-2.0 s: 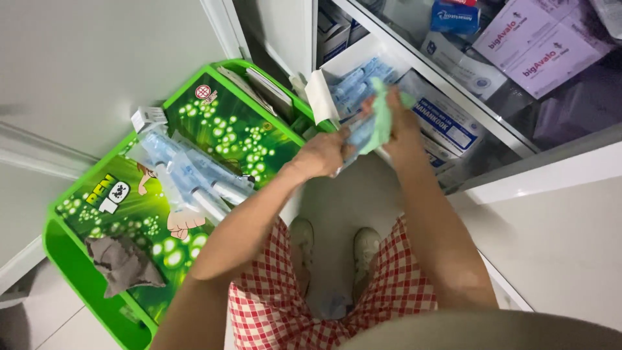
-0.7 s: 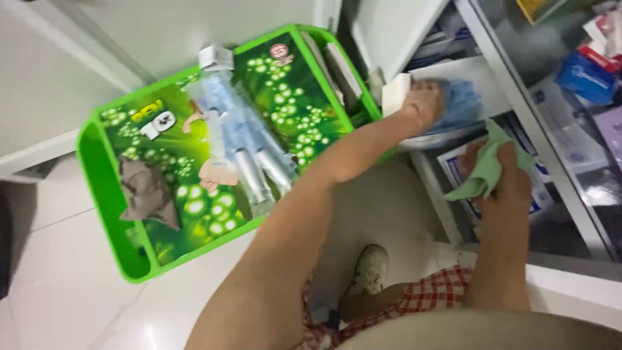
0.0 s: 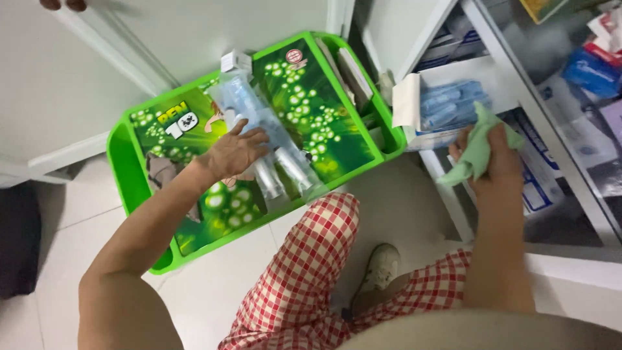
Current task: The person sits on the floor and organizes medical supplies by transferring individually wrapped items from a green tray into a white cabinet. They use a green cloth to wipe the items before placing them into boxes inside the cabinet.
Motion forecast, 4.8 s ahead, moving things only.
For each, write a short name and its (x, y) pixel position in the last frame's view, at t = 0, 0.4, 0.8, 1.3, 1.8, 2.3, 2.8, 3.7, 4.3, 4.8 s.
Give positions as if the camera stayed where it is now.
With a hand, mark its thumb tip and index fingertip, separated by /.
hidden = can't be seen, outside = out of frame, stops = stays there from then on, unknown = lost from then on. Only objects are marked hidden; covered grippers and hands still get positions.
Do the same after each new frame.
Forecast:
light green cloth: (477, 148) (475, 144) (411, 151) (482, 147) (501, 152) (480, 153) (559, 157) (540, 151) (472, 147) (534, 169)
wrapped syringe: (260, 163) (294, 146) (407, 128) (458, 151) (481, 148) (488, 185) (466, 118) (505, 157) (476, 159) (487, 111)
left hand: (252, 163)/(268, 150) (267, 140)/(276, 129) (388, 132)/(389, 128) (446, 161)/(441, 160) (461, 147)/(454, 144) (465, 144)/(507, 114) (413, 121)/(409, 116) (451, 166)/(453, 150) (442, 162)/(450, 145) (435, 116)/(435, 101)
right hand: (502, 121)/(479, 128) (513, 123)/(482, 119) (439, 126)/(408, 124) (511, 115)/(494, 111) (560, 126)/(517, 118) (462, 163)/(473, 151) (554, 139)/(556, 138) (562, 138)/(566, 135) (474, 135)/(475, 126) (549, 153)/(553, 146)

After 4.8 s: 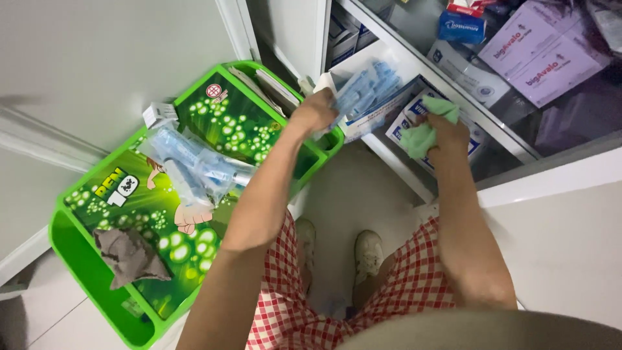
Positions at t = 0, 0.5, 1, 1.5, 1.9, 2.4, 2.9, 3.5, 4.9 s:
light green cloth: (426, 129) (423, 121) (410, 123) (397, 115) (394, 114) (371, 99) (389, 107) (378, 113) (377, 170)
wrapped syringe: (352, 97) (375, 79) (368, 91) (368, 91) hidden hidden hidden hidden hidden
wrapped syringe: (228, 176) (228, 176) (228, 176) (237, 183) (237, 171) (354, 122) (380, 124) (400, 115) (376, 148)
left hand: (335, 112)/(332, 99) (358, 83)/(357, 79) (367, 98)/(366, 94) (229, 189)/(238, 170) (225, 163)/(225, 154) (346, 123)/(342, 116) (363, 147)/(357, 145) (382, 136)/(384, 143) (356, 157)/(367, 140)
right hand: (431, 113)/(431, 106) (444, 97)/(436, 96) (433, 100)/(415, 105) (421, 92)/(397, 94) (418, 94)/(391, 98) (370, 103)/(366, 95) (383, 98)/(384, 94) (383, 107)/(380, 98) (383, 183)/(372, 176)

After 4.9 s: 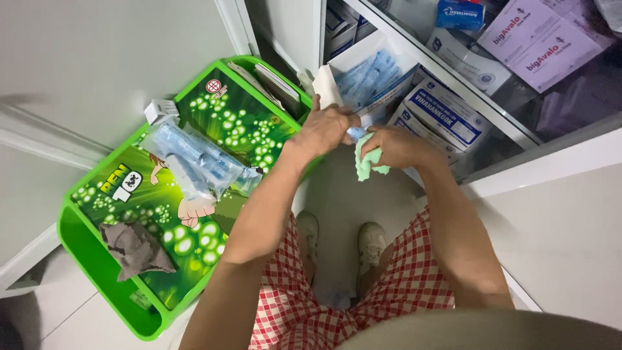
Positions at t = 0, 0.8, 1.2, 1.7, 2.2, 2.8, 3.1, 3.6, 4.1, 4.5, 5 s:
light green cloth: (367, 157) (365, 111) (413, 102) (418, 112) (416, 114) (398, 114) (383, 116) (380, 117) (379, 112) (356, 73) (390, 79)
wrapped syringe: (362, 134) (368, 126) (371, 131) (369, 73) (378, 68) (365, 77) hidden hidden hidden hidden hidden
wrapped syringe: (185, 177) (185, 177) (185, 177) (185, 177) (185, 177) (185, 177) (182, 174) (177, 169) (214, 125) (338, 90) (353, 74)
left hand: (347, 145)/(357, 128) (370, 142)/(361, 123) (351, 147)/(345, 138) (361, 78)/(352, 77) (367, 87)/(367, 83) (243, 119)/(228, 107) (199, 147)/(184, 134) (207, 149)/(185, 132) (211, 124)/(215, 107) (329, 92)/(333, 73) (363, 103)/(351, 72)
right hand: (373, 170)/(362, 163) (359, 109)/(358, 99) (420, 98)/(420, 93) (425, 99)/(429, 92) (419, 101)/(423, 92) (411, 91)/(405, 94) (395, 90)/(387, 92) (392, 91)/(384, 92) (399, 84)/(387, 85) (362, 82)/(351, 72) (407, 76)/(387, 67)

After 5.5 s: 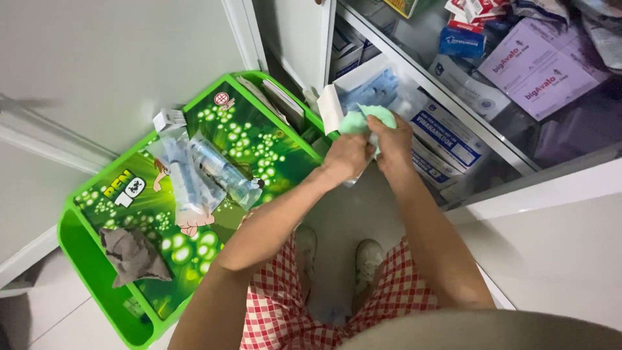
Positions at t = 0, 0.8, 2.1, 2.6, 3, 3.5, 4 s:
light green cloth: (365, 121) (431, 115) (418, 118) (366, 167) (383, 162) (369, 141) (399, 126)
wrapped syringe: (367, 144) (366, 133) (358, 110) (379, 153) (358, 153) (364, 139) (363, 151)
left hand: (371, 146)/(368, 144) (351, 147)/(351, 143) (339, 125)/(347, 123) (349, 143)/(369, 122) (327, 152)/(337, 143) (357, 143)/(354, 142) (349, 160)/(343, 157)
right hand: (369, 118)/(372, 110) (447, 107)/(443, 100) (452, 105)/(435, 100) (371, 174)/(362, 175) (384, 173)/(383, 174) (377, 128)/(364, 121) (415, 121)/(414, 117)

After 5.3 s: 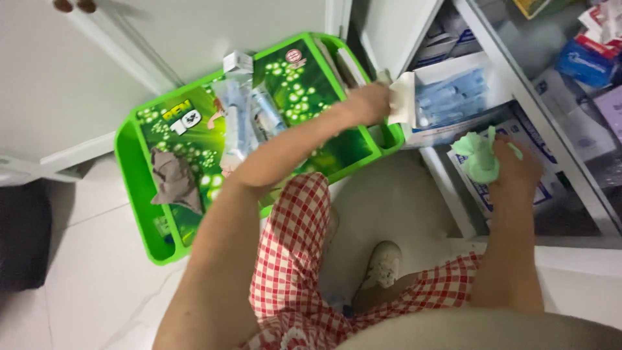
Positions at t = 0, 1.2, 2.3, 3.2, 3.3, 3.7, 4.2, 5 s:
light green cloth: (480, 156) (462, 132) (468, 141) (463, 148) (452, 157) (434, 176) (498, 169) (510, 141)
wrapped syringe: (269, 115) (455, 158) (466, 155) (469, 160) (471, 164) (439, 166) (442, 151) (478, 176)
left hand: (388, 110)/(384, 105) (441, 164)/(445, 157) (429, 178)/(451, 151) (435, 167)/(442, 158) (431, 143)/(437, 135) (407, 151)/(424, 150) (382, 130)/(396, 122) (445, 189)/(460, 171)
right hand: (498, 142)/(501, 134) (483, 126)/(483, 115) (471, 135)/(483, 133) (463, 139)/(457, 130) (449, 157)/(451, 143) (438, 185)/(439, 157) (487, 180)/(491, 150) (523, 144)/(536, 131)

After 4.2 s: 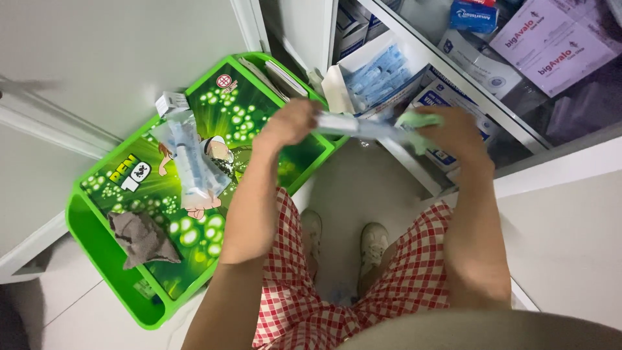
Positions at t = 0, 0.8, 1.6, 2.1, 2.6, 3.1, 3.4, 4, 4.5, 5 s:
light green cloth: (418, 128) (423, 101) (382, 111) (368, 116) (411, 110) (440, 117) (436, 116) (414, 131) (391, 128) hidden
wrapped syringe: (364, 127) (404, 139) (405, 110) (379, 121) (374, 138) (388, 82) (391, 70) (381, 70) stops
left hand: (312, 126)/(322, 115) (380, 159)/(388, 140) (365, 125)/(381, 136) (367, 141)/(369, 126) (348, 153)/(339, 152) (364, 84)/(359, 78) (382, 82)/(384, 66) (379, 102)/(399, 81) (384, 90)/(395, 57) (386, 100)/(395, 90)
right hand: (412, 140)/(407, 114) (433, 100)/(439, 86) (407, 93)/(390, 91) (380, 106)/(370, 103) (424, 100)/(419, 99) (457, 103)/(459, 98) (453, 102)/(451, 99) (420, 115)/(431, 102) (389, 119)/(397, 75) (386, 110)/(392, 98)

